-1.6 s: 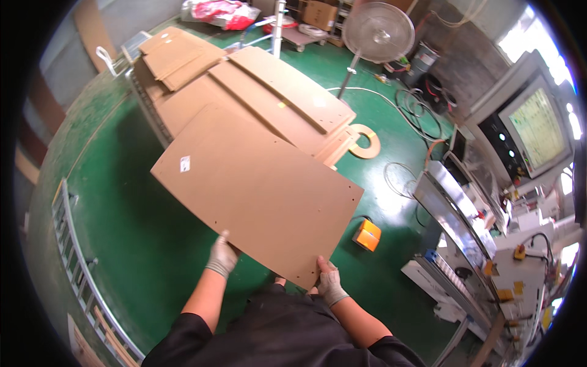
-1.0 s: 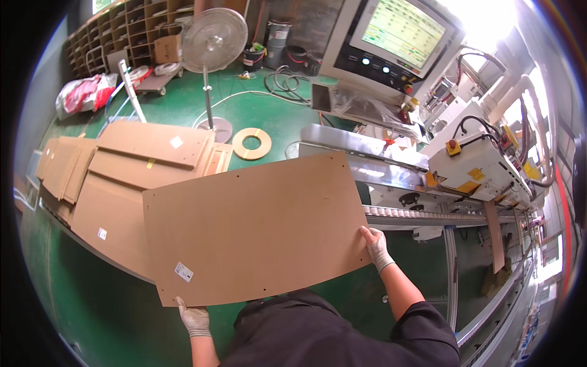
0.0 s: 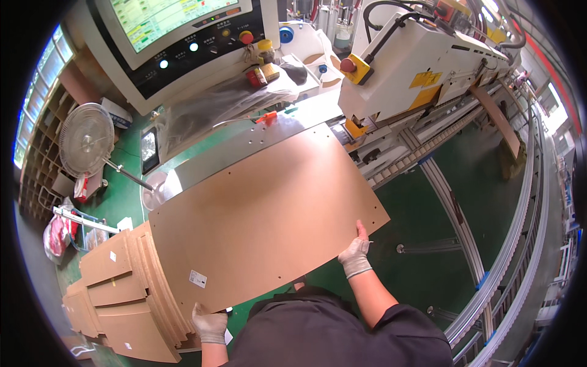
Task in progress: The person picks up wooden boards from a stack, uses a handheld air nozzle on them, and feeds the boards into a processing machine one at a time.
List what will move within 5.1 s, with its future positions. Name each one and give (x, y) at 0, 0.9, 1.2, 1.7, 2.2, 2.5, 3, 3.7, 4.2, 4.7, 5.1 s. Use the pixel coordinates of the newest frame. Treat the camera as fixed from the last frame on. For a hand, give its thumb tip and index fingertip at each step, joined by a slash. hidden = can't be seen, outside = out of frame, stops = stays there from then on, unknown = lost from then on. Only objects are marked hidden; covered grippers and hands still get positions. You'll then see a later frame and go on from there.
wide brown board with drilled holes and white label: (266, 222) (334, 188) (354, 175) (392, 159) (479, 110) stops
medium-width brown board with white label: (133, 332) (133, 332) (133, 332) (133, 332) (141, 333) (138, 336) (138, 335) (197, 352) (224, 344) (279, 285) (329, 252)
left hand: (195, 300)/(203, 288) (307, 291)/(304, 280) (245, 294)/(243, 294) (176, 329)/(172, 330) (179, 357)/(185, 356) (179, 354)/(184, 355) (179, 354)/(183, 352) (256, 348)/(267, 343) (207, 358)/(208, 344) (239, 272)/(250, 267) (262, 236)/(263, 230)
right hand: (360, 221)/(348, 215) (365, 223)/(353, 216) (378, 212)/(362, 207) (367, 216)/(376, 208) (215, 299)/(219, 298) (208, 325)/(213, 323) (241, 318)/(242, 310) (259, 328)/(259, 325) (312, 302)/(316, 306) (382, 323)/(365, 311) (391, 325)/(378, 315)

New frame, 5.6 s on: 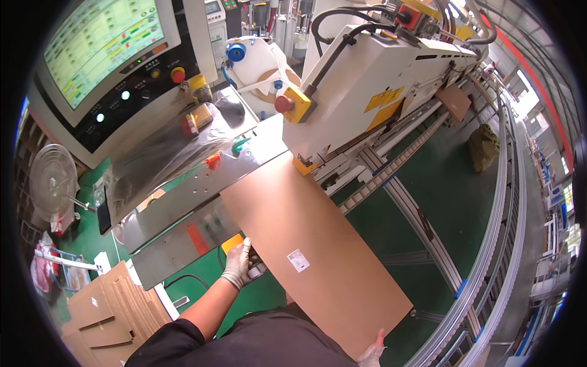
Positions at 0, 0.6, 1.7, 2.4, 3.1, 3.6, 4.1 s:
medium-width brown board with white label: (314, 252) (370, 213) (299, 254) stops
narrow brown board with white label: (89, 307) (89, 307) (89, 307) (89, 307) (95, 311) (118, 322) (149, 316)
left hand: (248, 239)/(257, 246) (310, 204)/(316, 204) (115, 315)/(106, 314) (126, 311)/(114, 310) (126, 314)/(128, 316) (146, 338)/(151, 331) (135, 306)/(143, 297)
right hand: (384, 330)/(369, 325) (419, 289)/(417, 283) (203, 278)/(212, 276) (212, 269)/(225, 267) (192, 294)/(195, 288) (169, 316)/(171, 313) (302, 328)/(304, 317)

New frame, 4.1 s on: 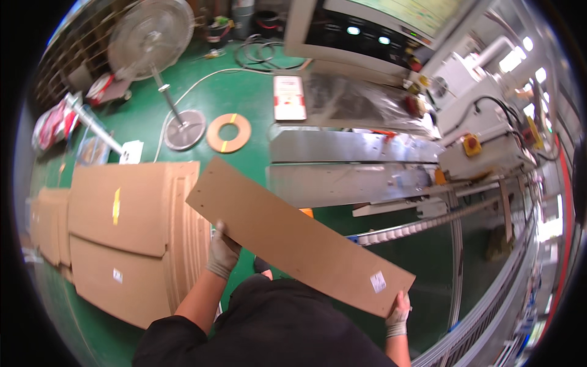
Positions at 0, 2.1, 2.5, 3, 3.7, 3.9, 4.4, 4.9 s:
narrow brown board with white label: (295, 242) (466, 224) (476, 211) hidden hidden hidden hidden hidden
left hand: (217, 221)/(233, 215) (426, 198)/(419, 201) (324, 215)/(316, 219) (174, 275)/(178, 273) (163, 242)/(172, 247) (164, 243)/(176, 245) (163, 240)/(174, 239) (165, 232)/(174, 229)
right hand: (397, 294)/(394, 287) (451, 290)/(459, 296) (405, 220)/(407, 212) (354, 214)/(353, 211) stops

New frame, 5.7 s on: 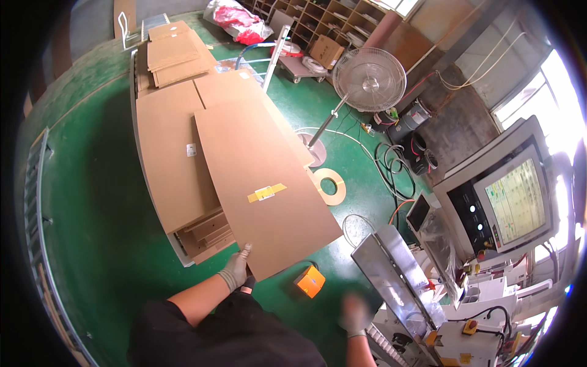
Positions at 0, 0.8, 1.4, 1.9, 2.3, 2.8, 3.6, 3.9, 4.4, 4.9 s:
brown board with yellow tape: (260, 183) (279, 316) (357, 359) (379, 360) (386, 345) (400, 354) outside outside stops
left hand: (249, 244)/(260, 248) (206, 255)/(216, 256) (293, 283)/(298, 292) (346, 322)/(335, 321) (364, 310)/(354, 310) (382, 322)/(369, 326) (393, 347)/(387, 345) (357, 321)/(350, 316) (165, 215)/(160, 213) (180, 224)/(174, 221)
right hand: (345, 303)/(347, 298) (290, 365)/(288, 363) outside outside outside outside outside (379, 361)/(391, 359) (305, 361)/(310, 358) (258, 346)/(265, 340)

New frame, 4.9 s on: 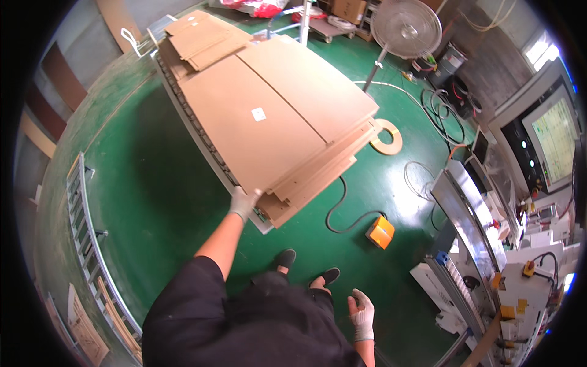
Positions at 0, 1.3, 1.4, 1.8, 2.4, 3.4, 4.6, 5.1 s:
brown board with central white label: (252, 119) (280, 207) (293, 222) (374, 249) (424, 297) (459, 316) (492, 365) (492, 365)
brown board with corner holes and white label: hidden (247, 115) (247, 115) (247, 115) (247, 115) (247, 115) (247, 115) (248, 130)
left hand: (257, 190)/(249, 190) (224, 206)/(237, 204) (220, 204)/(235, 201) (308, 211)/(325, 215) (417, 245)/(418, 242) (459, 275)/(455, 267) (259, 183)/(246, 183) (251, 199)/(251, 204)
right hand: (350, 299)/(356, 292) (342, 273)/(336, 273) (358, 286)/(352, 285) (379, 349)/(377, 337) (347, 366)/(348, 351) outside/(391, 366) (380, 309)/(380, 306) (372, 265)/(373, 262)

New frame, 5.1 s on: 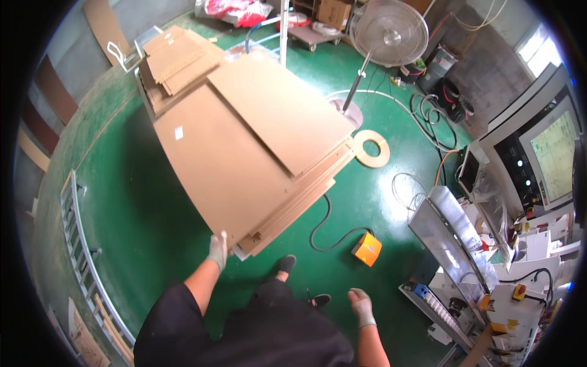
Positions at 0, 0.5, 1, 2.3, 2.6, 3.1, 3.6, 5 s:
brown board with corner holes and white label: (218, 161) (245, 225) (311, 303) (432, 333) (448, 328) (459, 340) (470, 352) (482, 344)
brown board with white label at one end: (278, 110) (278, 110) (278, 110) (278, 110) (278, 110) (278, 110) (278, 110) (287, 134)
left hand: (224, 231)/(226, 234) (271, 291)/(276, 292) (236, 263)/(251, 262) (422, 279)/(414, 281) (432, 277)/(423, 280) (447, 295)/(438, 299) (446, 313)/(441, 310) (294, 198)/(295, 207)
right hand: (349, 293)/(351, 290) (301, 281)/(301, 276) (356, 351)/(350, 349) outside outside outside outside (356, 260)/(358, 254)

